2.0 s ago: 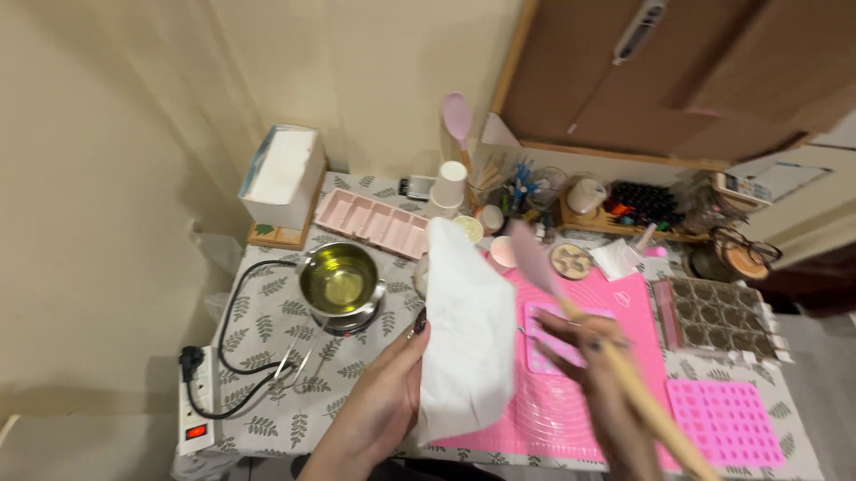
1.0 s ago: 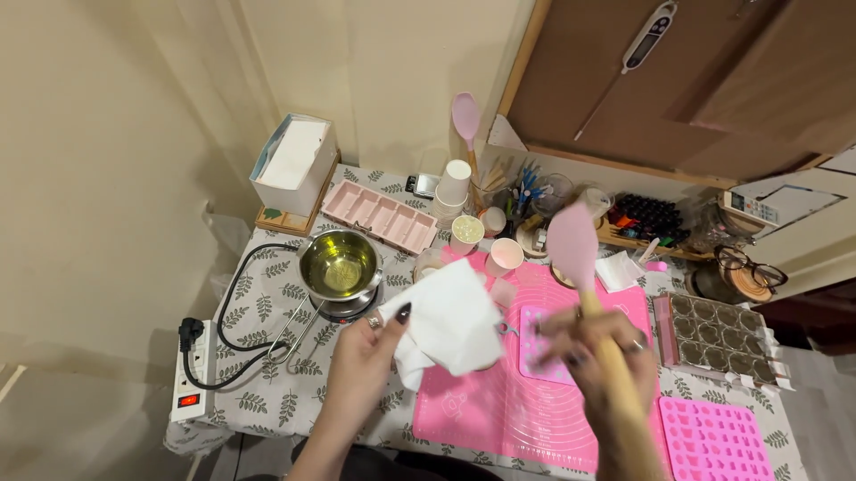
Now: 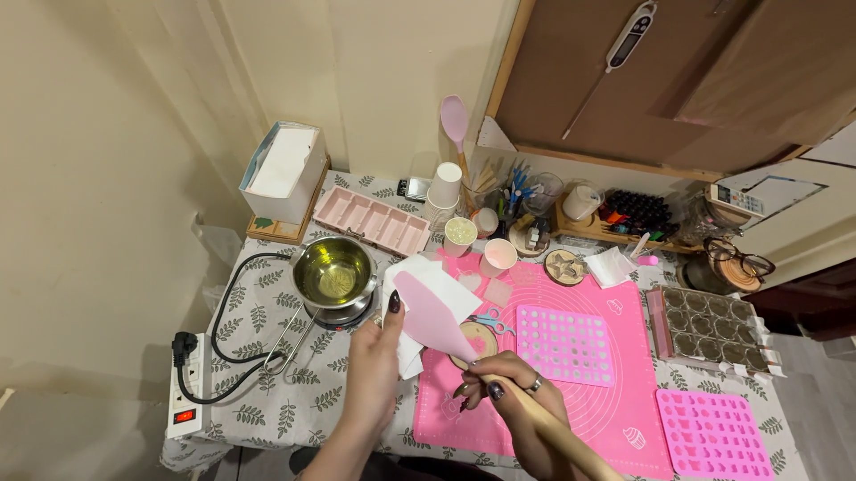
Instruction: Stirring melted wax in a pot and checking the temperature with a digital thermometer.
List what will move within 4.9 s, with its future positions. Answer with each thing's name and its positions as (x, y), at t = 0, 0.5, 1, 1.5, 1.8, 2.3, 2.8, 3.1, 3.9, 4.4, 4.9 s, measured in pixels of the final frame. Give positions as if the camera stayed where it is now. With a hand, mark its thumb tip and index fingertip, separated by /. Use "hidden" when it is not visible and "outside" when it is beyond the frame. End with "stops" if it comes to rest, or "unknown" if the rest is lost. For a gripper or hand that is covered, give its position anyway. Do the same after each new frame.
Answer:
white paper tissue: (425, 307) (424, 309) (447, 314) (434, 306) (437, 322) (434, 315) (427, 308) (409, 317) (446, 324) (411, 368) (387, 384)
pink spatula with wooden handle: (492, 378) (527, 349) (513, 355) (505, 344) (520, 346) (506, 350) (492, 362) (472, 378) (663, 380) (569, 209) (498, 172)
left hand: (395, 309)/(417, 319) (400, 312)/(426, 316) (417, 302)/(439, 318) (418, 304)/(430, 328) (405, 303)/(434, 305) (436, 318)/(443, 316) (408, 311)/(432, 311) (426, 308)/(445, 313) (443, 320)/(443, 348) (404, 368)/(413, 361) (351, 377)/(371, 377)
right hand: (498, 381)/(474, 369) (549, 360)/(529, 347) (531, 364)/(511, 359) (527, 343)/(513, 340) (540, 356)/(524, 336) (527, 347)/(510, 341) (490, 386)/(484, 379) (471, 402)/(460, 394) (673, 395)/(665, 371) (564, 213)/(561, 204) (483, 174)/(484, 169)

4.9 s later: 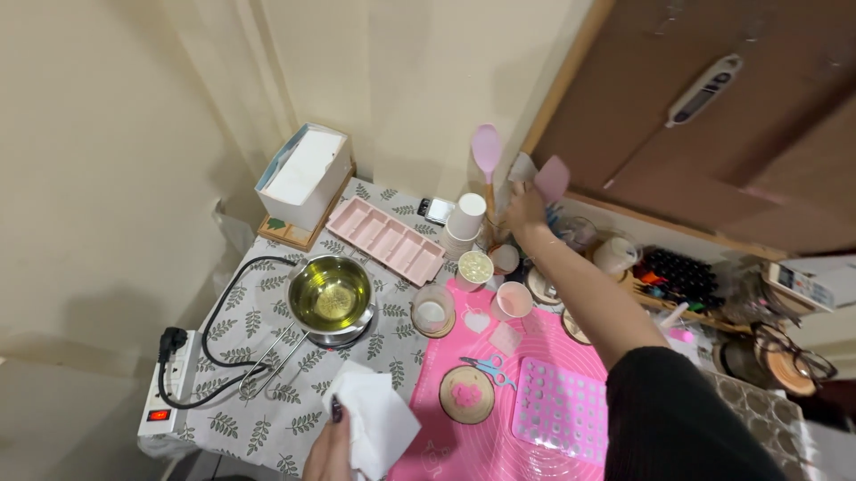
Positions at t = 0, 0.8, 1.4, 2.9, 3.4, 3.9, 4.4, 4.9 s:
white paper tissue: (374, 417) (435, 393) (455, 413) (421, 451) (439, 416) (453, 426) (455, 441) (459, 470)
pink spatula with wooden handle: (532, 203) (518, 224) stops
left hand: (338, 405)/(360, 404) (411, 410)/(421, 403) (420, 432)/(414, 406) (403, 475)/(412, 380) (342, 389)/(406, 386) (377, 419)/(395, 427) (356, 430)/(370, 419) (435, 445)/(445, 445)
right hand: (516, 204)/(517, 198) (444, 422)/(425, 408) (486, 405)/(468, 420) (515, 395)/(500, 377) (489, 381)/(474, 367) (518, 413)/(502, 394) (548, 422)/(532, 439) (511, 393)/(487, 377)

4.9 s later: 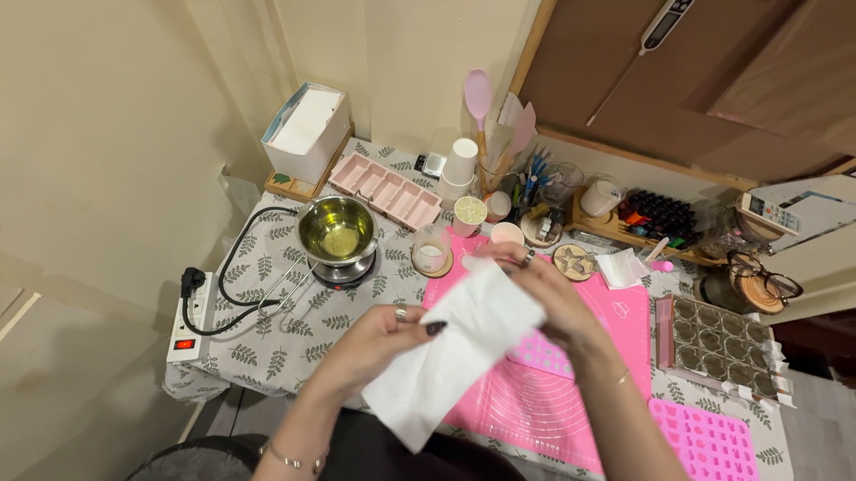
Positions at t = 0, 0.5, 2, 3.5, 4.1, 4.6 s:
white paper tissue: (455, 350) (452, 281) (470, 332) (389, 364) (387, 393) (391, 402)
left hand: (433, 334)/(442, 338) (411, 332)/(409, 314) (440, 342)/(459, 342) (385, 351)/(391, 357) (386, 356)/(382, 366) (396, 360)/(388, 364)
right hand: (497, 282)/(477, 271) (471, 322)/(460, 312) (483, 329)/(474, 321) (414, 358)/(414, 350) (411, 369)/(399, 367) (408, 379)/(402, 380)

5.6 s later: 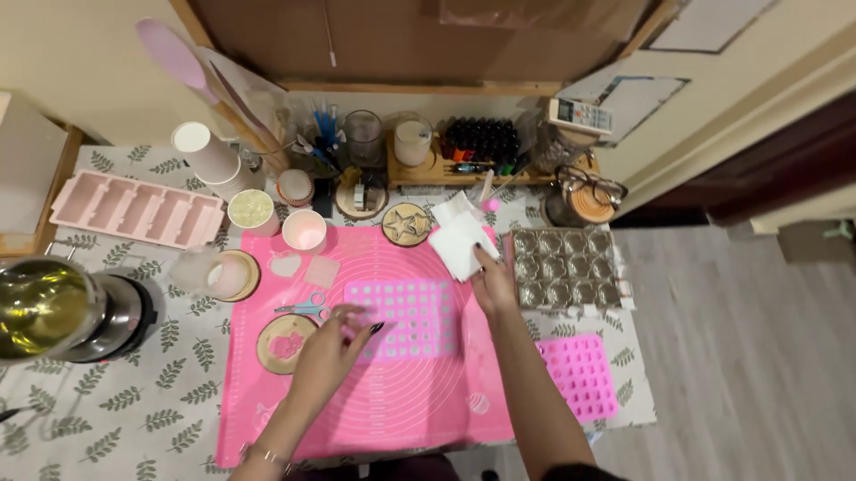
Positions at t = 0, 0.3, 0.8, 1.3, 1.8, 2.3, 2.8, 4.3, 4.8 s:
white paper tissue: (463, 246) (470, 219) (483, 252) (483, 236) stops
small folded white tissue: (456, 208) (486, 217) hidden hidden hidden hidden hidden hidden hidden
left hand: (369, 330)/(362, 313) (354, 356)/(344, 338) (341, 339)/(334, 320) (321, 344)/(306, 322) (306, 359)/(288, 336) (303, 360)/(285, 337) (305, 361)/(285, 338) (151, 342)/(158, 336) (67, 325)/(91, 333)
right hand: (477, 251)/(484, 236) (477, 224)/(488, 235) (492, 263)/(508, 261) (482, 260)/(508, 255) (443, 305)/(427, 279) (427, 306)/(419, 280) (405, 303)/(389, 286) (337, 288)/(340, 281) (267, 289)/(271, 282)

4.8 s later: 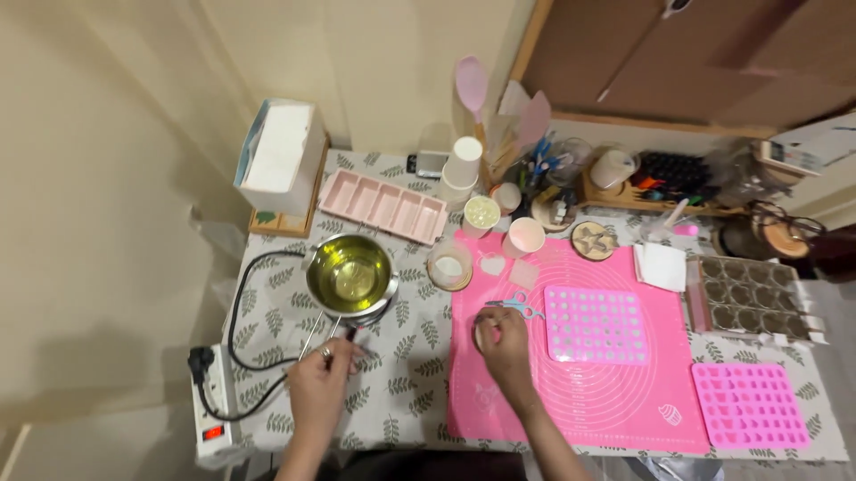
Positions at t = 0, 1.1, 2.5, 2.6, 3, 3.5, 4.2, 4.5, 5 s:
digital probe thermometer: (649, 36) (606, 57) (342, 384) (335, 389) (351, 385) (432, 319) (370, 301) (359, 305) (358, 305)
left hand: (348, 342)/(358, 351) (351, 379)/(340, 362) (270, 431)/(287, 412) (265, 428)/(282, 410) (266, 421)/(284, 412) (214, 396)/(227, 398) (182, 421)/(196, 417) (193, 413)/(208, 410) (197, 414)/(209, 411)
right hand: (482, 321)/(483, 315) (587, 62)/(600, 58) (429, 325)/(425, 329) (431, 331)/(424, 333) (445, 343)/(437, 350) (497, 300)/(493, 303) (432, 275)/(434, 272) (414, 280)/(414, 268) (413, 279)/(419, 268)

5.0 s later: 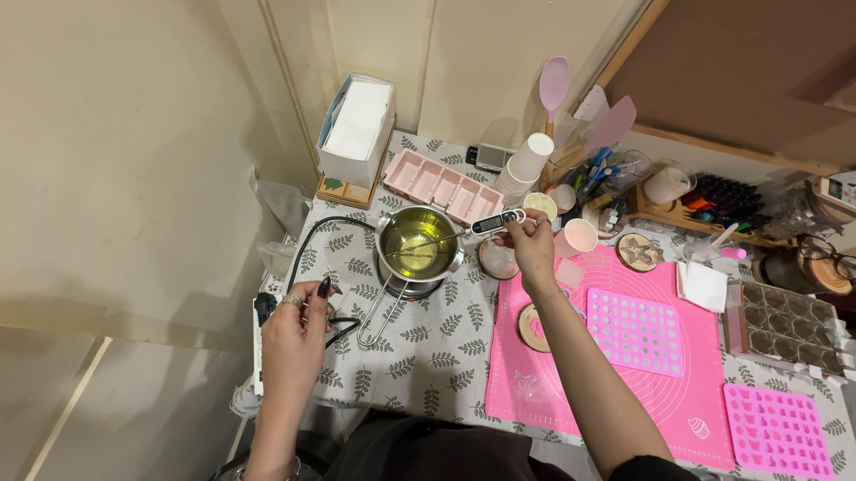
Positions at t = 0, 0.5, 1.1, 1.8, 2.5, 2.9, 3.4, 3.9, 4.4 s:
left hand: (323, 291)/(327, 292) (324, 293)/(326, 293) (326, 293)/(327, 292) (328, 295)/(329, 290) (334, 294)/(334, 288) (339, 290)/(338, 285) (338, 294)/(335, 290) stops
right hand: (510, 221)/(517, 212) (524, 217)/(524, 217) stops

